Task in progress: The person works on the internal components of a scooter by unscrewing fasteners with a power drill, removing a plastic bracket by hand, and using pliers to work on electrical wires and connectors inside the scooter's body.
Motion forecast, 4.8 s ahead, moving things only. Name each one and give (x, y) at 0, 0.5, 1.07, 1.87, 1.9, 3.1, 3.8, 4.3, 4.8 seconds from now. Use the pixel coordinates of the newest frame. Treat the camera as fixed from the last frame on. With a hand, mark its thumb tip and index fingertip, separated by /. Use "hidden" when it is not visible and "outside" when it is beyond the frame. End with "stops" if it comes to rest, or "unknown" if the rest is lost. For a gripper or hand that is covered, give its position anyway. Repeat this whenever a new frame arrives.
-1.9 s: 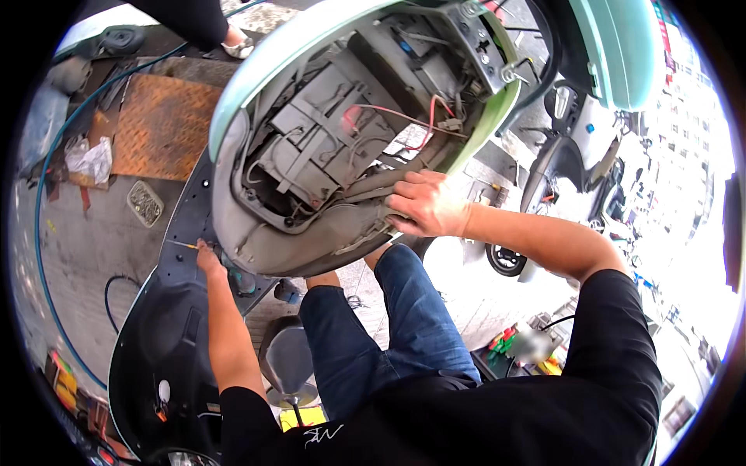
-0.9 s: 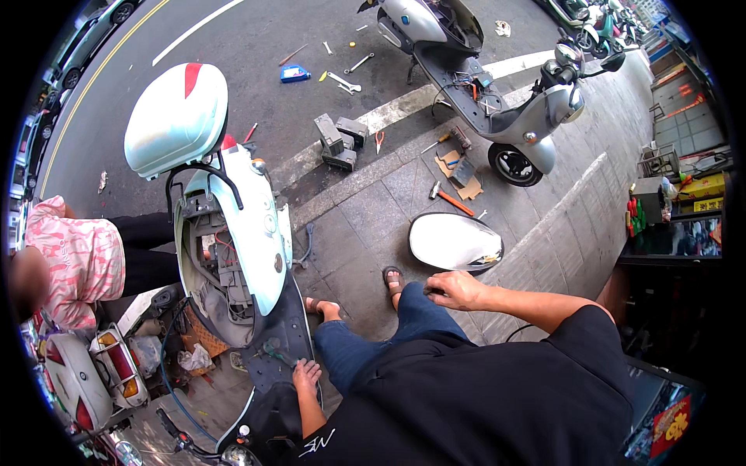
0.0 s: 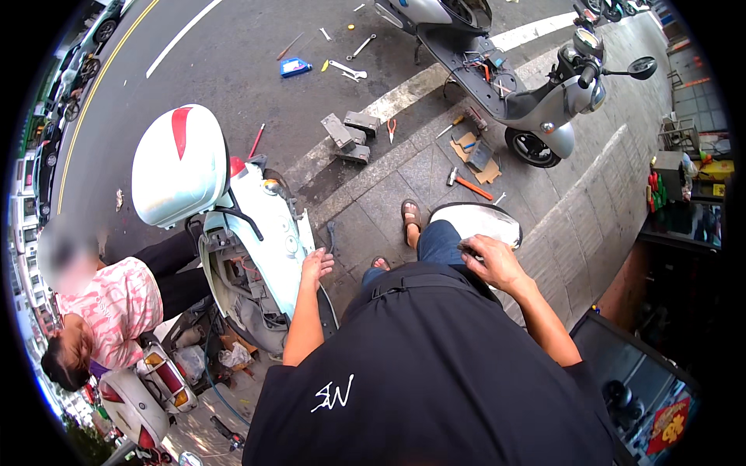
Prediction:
small green-handled screwdriver: hidden hidden hidden hidden hidden (338, 172) (272, 299) (295, 263) (298, 264)
left hand: (322, 248)/(325, 249) (314, 233)/(318, 238) (363, 90)/(365, 93) (429, 157)/(427, 159) (429, 154)/(428, 157) (333, 170)/(333, 173) (274, 301)/(273, 298) (293, 272)/(295, 267) (293, 268)/(294, 263)
right hand: (466, 257)/(467, 246) (506, 180)/(507, 177) (512, 173)/(514, 177) (507, 189)/(509, 187) (506, 190)/(508, 189) (359, 150)/(357, 152) (260, 264)/(259, 260) (231, 214)/(225, 214) (242, 224)/(235, 220)

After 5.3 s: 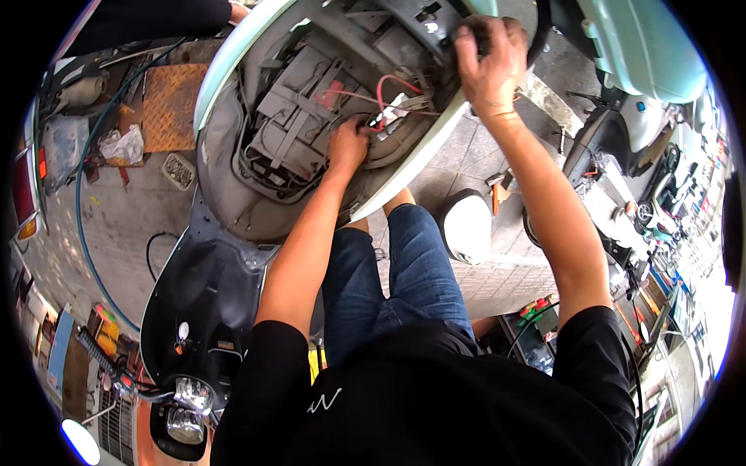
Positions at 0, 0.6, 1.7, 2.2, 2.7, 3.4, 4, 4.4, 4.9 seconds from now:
small green-handled screwdriver: (368, 128) (372, 126) (383, 123) (384, 124) (383, 124) (359, 127) (328, 162) (330, 159) hidden
left hand: (364, 127)/(364, 119) (365, 128)/(366, 121) (375, 130)/(377, 122) (378, 129)/(375, 112) (375, 122)/(377, 107) (359, 135)/(359, 121) (323, 165)/(324, 160) stops
right hand: (463, 32)/(470, 26) (472, 28)/(478, 22) (475, 27)/(478, 19) (477, 27)/(479, 19) (482, 25)/(485, 17) (472, 25)/(476, 17) (465, 24)/(467, 14) (467, 24)/(469, 15) (467, 23)/(474, 15)

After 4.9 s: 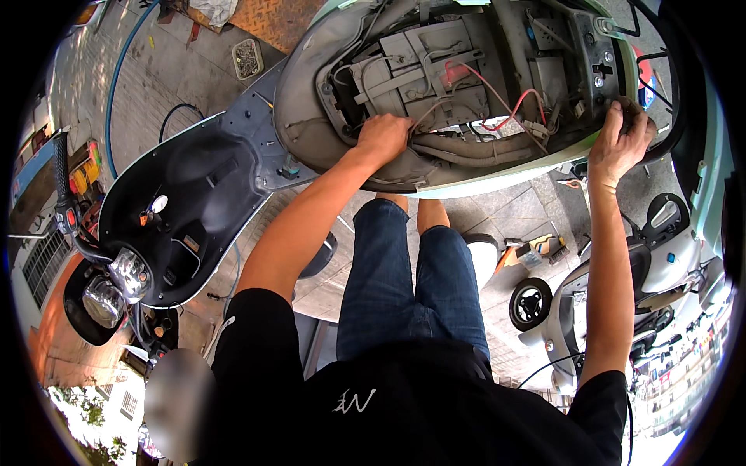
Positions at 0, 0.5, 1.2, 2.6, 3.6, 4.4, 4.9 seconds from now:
small green-handled screwdriver: hidden hidden hidden (431, 113) hidden (410, 131) (414, 133)
left hand: (405, 130)/(407, 129) (410, 127)/(409, 129) (417, 124)/(413, 122) (421, 125)/(413, 117) (403, 128)/(406, 126) (401, 138)/(408, 129) (397, 143)/(414, 136)

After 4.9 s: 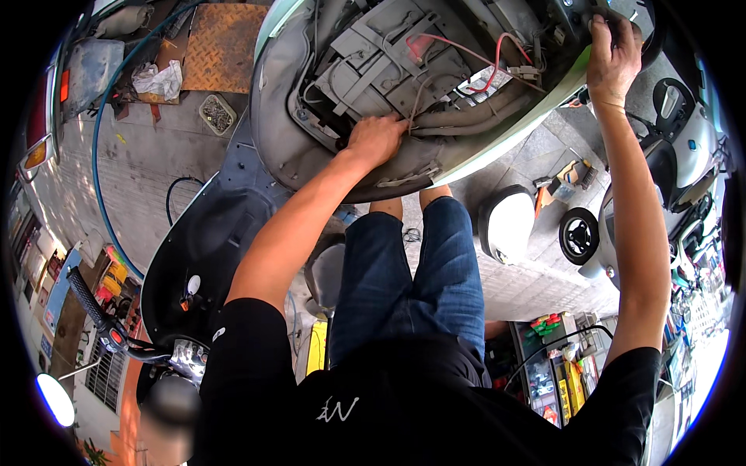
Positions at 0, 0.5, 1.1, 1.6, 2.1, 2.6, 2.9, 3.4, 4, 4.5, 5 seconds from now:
teal cordless power drill: (302, 203) (302, 203) (302, 203) (270, 158) (301, 246) (494, 213) (487, 177) (481, 130) (488, 120) (499, 115) (502, 100)
small green-handled screwdriver: (407, 125) (350, 120) (268, 213) (263, 196) stops
left hand: (395, 137)/(408, 124) (374, 120)/(370, 107) (285, 172)/(268, 174) (303, 156)/(286, 155) (312, 213)/(294, 208) (496, 207)/(474, 169) (486, 159)/(492, 160) (478, 118)/(488, 130) (482, 111)/(488, 125) (504, 156)/(478, 105) (527, 141)/(498, 98)
right hand: (598, 20)/(600, 11) (599, 19)/(601, 13) (616, 22)/(623, 20) (602, 13)/(612, 11) (601, 23)/(605, 11) (501, 218)/(512, 150) (488, 180)/(501, 130) (486, 117)/(498, 96) (492, 105)/(503, 89) (510, 91)/(514, 77) (498, 55)/(518, 56)

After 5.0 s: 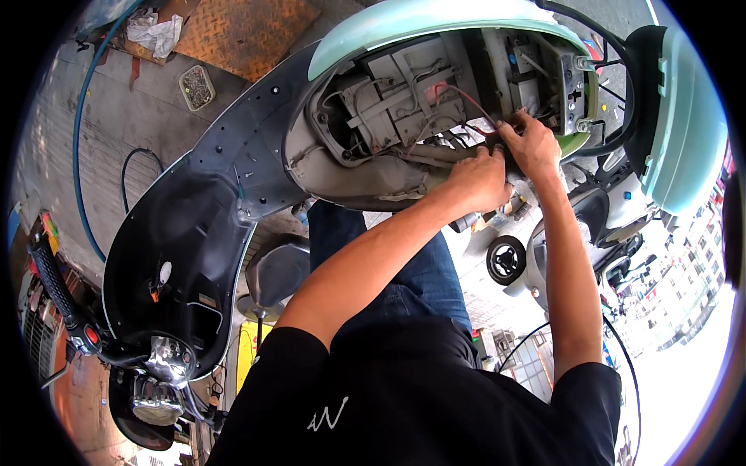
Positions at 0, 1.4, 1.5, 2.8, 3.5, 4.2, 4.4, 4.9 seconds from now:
teal cordless power drill: (495, 154) (504, 172) (506, 170) (499, 223) (481, 184) (487, 179) (509, 170) (515, 159)
left hand: (509, 187)/(492, 151) (502, 197)/(487, 155) (502, 197)/(487, 156) (462, 250)/(454, 218) (376, 91)/(372, 79) (360, 86)/(359, 84) (330, 114)/(332, 107) (395, 105)/(386, 88)
right hand: (505, 122)/(515, 124) (515, 128)/(518, 135) (519, 127)/(521, 135) (486, 252)/(478, 210) (465, 207)/(463, 186) (476, 206)/(470, 182) (499, 193)/(492, 170) (506, 179)/(499, 161)

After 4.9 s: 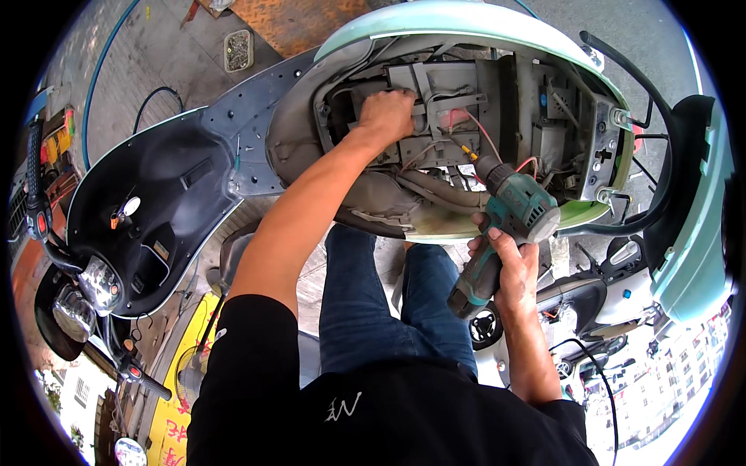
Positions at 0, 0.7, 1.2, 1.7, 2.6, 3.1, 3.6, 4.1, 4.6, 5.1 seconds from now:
teal cordless power drill: (514, 210) (522, 184) (547, 200) (552, 240) (553, 248) (578, 234) (531, 194) (518, 170) (517, 166) (523, 162)
left hand: (408, 121)/(405, 102) (408, 119)/(406, 112) (463, 91)/(471, 82) (467, 84)/(466, 82) (467, 101)/(463, 96) (463, 91)/(474, 78) (462, 91)/(476, 86) (460, 88)/(472, 86) (471, 85)/(478, 83) (477, 85)/(487, 79)
right hand: (496, 230)/(496, 208) (502, 205)/(494, 191) (525, 223)/(526, 201) (531, 266)/(532, 236) (534, 274)/(539, 243) (554, 257)/(563, 223) (510, 210)/(508, 195) (493, 177)/(490, 167) (491, 173)/(488, 164) (499, 169)/(494, 163)

